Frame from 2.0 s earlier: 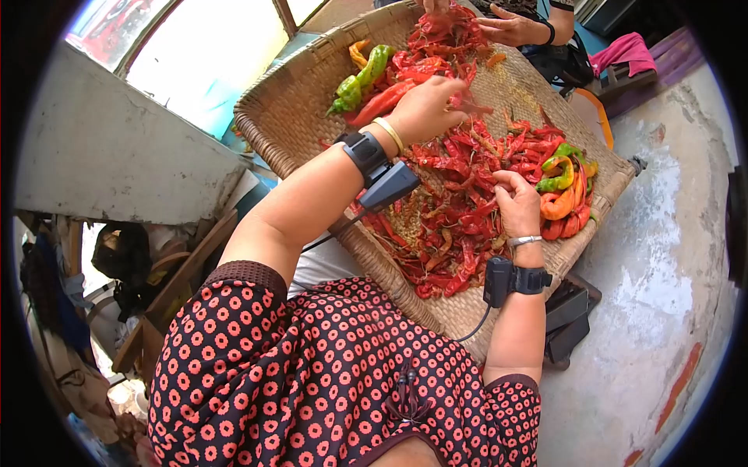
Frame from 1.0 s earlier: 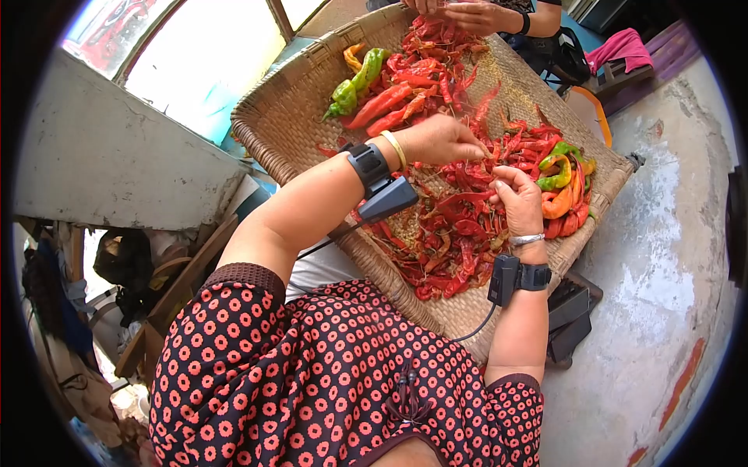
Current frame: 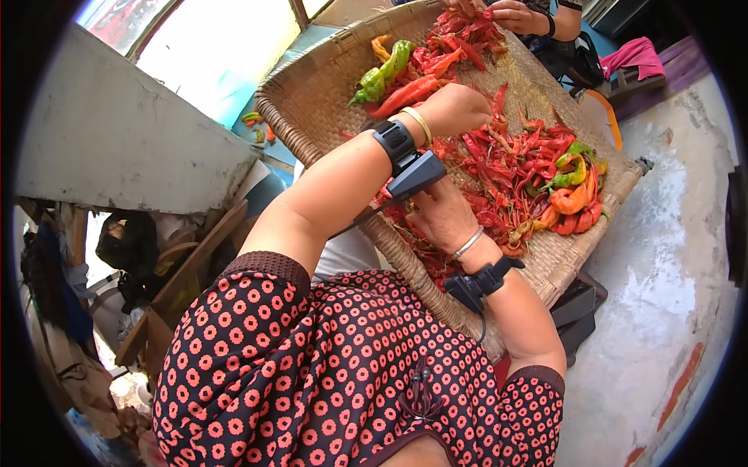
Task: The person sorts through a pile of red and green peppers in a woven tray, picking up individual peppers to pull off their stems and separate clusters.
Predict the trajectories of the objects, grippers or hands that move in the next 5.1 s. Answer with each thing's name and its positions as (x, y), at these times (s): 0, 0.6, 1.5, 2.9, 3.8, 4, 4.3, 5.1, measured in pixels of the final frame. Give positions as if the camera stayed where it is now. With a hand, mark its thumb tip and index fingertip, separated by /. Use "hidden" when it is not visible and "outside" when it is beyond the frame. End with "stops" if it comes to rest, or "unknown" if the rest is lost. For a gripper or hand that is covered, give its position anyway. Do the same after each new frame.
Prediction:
left hand: (487, 120)/(487, 113) (480, 116)/(480, 111) (497, 156)/(495, 158) (448, 137)/(438, 143) (432, 148)/(431, 145) (442, 145)/(447, 145) (472, 113)/(480, 102) (486, 114)/(491, 104)
right hand: (414, 215)/(411, 195) (432, 186)/(430, 176) (491, 186)/(485, 164) (500, 185)/(497, 173) (495, 188)/(493, 177) (496, 189)/(493, 178) (494, 188)/(493, 176) (489, 188)/(489, 173)

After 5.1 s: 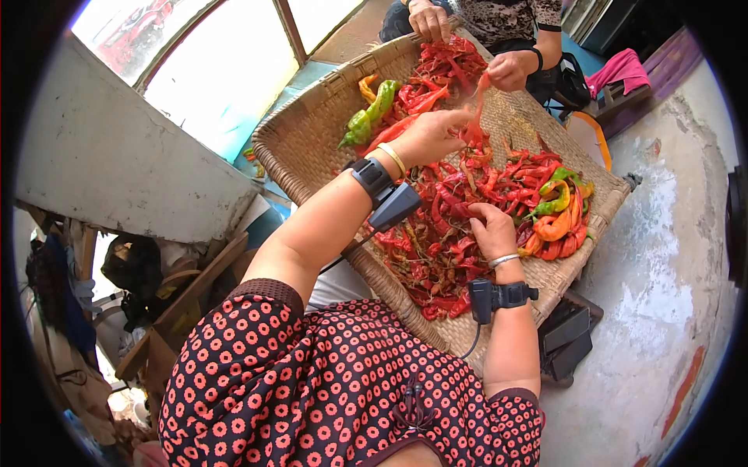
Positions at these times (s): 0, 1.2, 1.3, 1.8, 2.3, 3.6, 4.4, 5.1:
long red chili pepper: hidden (491, 192) (490, 192) (480, 108) (468, 102) hidden hidden hidden
left hand: (464, 150)/(468, 140) (478, 196)/(476, 189) (480, 200)/(476, 195) (462, 111)/(461, 109) (464, 205)/(473, 194) (482, 188)/(484, 175) (486, 202)/(481, 197) (480, 177)/(479, 167)
right hand: (472, 221)/(471, 206) (485, 210)/(492, 185) (484, 209)/(492, 184) (483, 214)/(484, 200) (480, 218)/(485, 198) (496, 213)/(509, 204) (501, 211)/(504, 213) (484, 210)/(494, 189)

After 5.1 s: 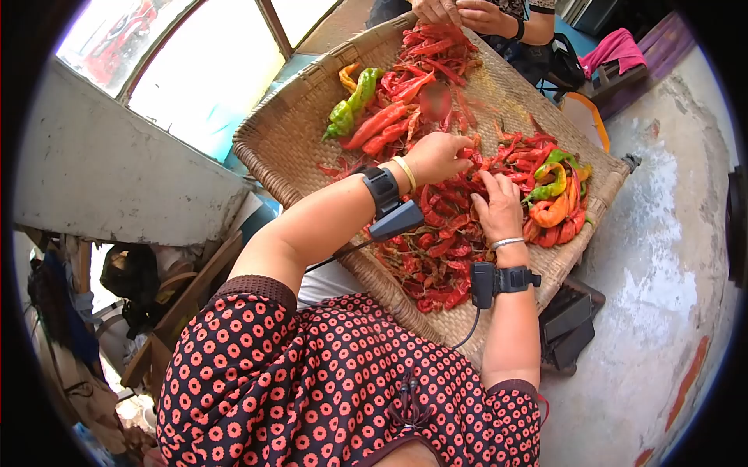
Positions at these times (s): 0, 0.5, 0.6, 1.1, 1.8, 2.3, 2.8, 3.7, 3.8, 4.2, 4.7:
left hand: (469, 163)/(468, 152) (466, 131)/(465, 118) (482, 170)/(482, 166) (458, 148)/(460, 137) (456, 152)/(462, 146) (479, 194)/(463, 193) (456, 92)/(442, 74) (478, 184)/(474, 180) (476, 143)/(467, 139) (437, 260)/(437, 256) (436, 204)/(434, 197)
right hand: (476, 197)/(485, 174) (481, 187)/(481, 179) (480, 188)/(480, 181) (466, 208)/(471, 197) (481, 212)/(482, 207) (473, 203)/(472, 203) (491, 202)/(498, 190) (499, 209)/(504, 204) (495, 209)/(501, 203) (473, 236)/(482, 227) (464, 220)/(470, 208)

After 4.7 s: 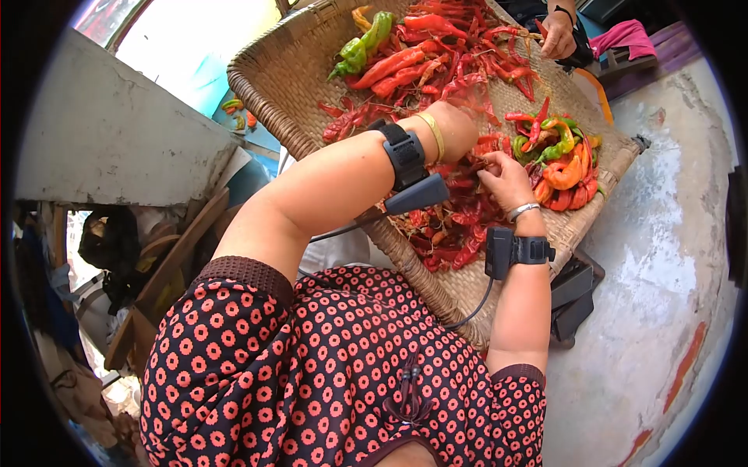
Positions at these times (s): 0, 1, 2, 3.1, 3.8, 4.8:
left hand: (452, 153)/(449, 146) (487, 104)/(477, 97) (500, 187)/(515, 180) (510, 169)/(520, 155) (491, 131)/(486, 120) (513, 119)/(508, 124)
right hand: (479, 174)/(484, 163) (499, 215)/(496, 201) (515, 171)/(509, 182) (528, 171)/(524, 162) (509, 178)/(516, 170) (515, 169)/(514, 167)

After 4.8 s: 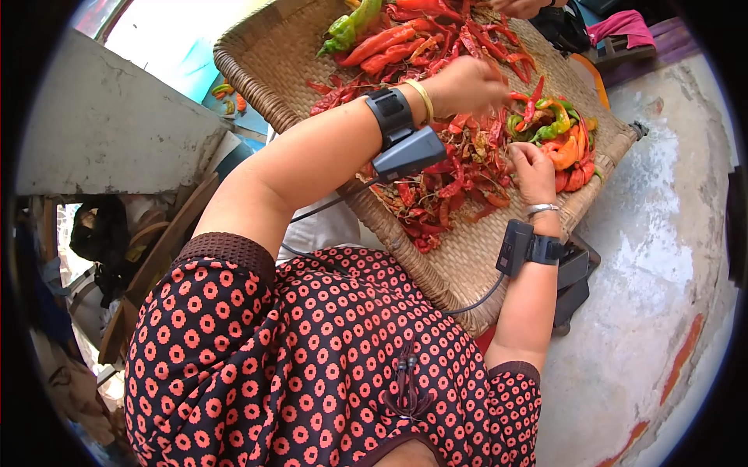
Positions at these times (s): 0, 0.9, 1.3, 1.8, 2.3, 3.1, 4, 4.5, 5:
red chili pepper: hidden (488, 149) (509, 144) (485, 72) hidden hidden hidden hidden hidden
left hand: (508, 96)/(502, 100) (476, 147)/(483, 139) (504, 144)/(519, 137) (476, 51)/(464, 34) (455, 150)/(464, 142) (469, 163)/(479, 155) (503, 126)/(502, 118) (483, 132)/(490, 125) (482, 167)/(483, 162)
right hand: (509, 148)/(509, 146) (487, 166)/(493, 148) (523, 149)/(519, 140) (466, 197)/(456, 180) (480, 183)/(480, 172) (485, 171)/(489, 154) (511, 150)/(510, 151) (478, 162)/(481, 155) (497, 154)/(498, 154)

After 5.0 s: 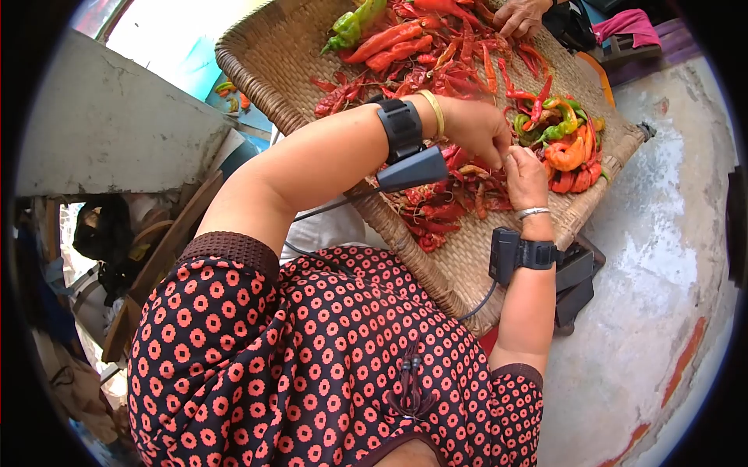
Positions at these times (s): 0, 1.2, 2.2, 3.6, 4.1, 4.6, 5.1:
red chili pepper: hidden hidden hidden hidden (502, 136) (483, 46) hidden
left hand: (489, 167)/(490, 162) (495, 165)/(492, 155) (492, 136)/(492, 127) (461, 149)/(461, 145) (493, 154)/(498, 146) (480, 61)/(472, 48) (481, 147)/(466, 143)
right hand: (504, 154)/(505, 153) (503, 144)/(504, 139) (478, 166)/(480, 156) (470, 184)/(474, 171) (502, 150)/(496, 147) (454, 175)/(457, 159) (482, 152)/(481, 145)

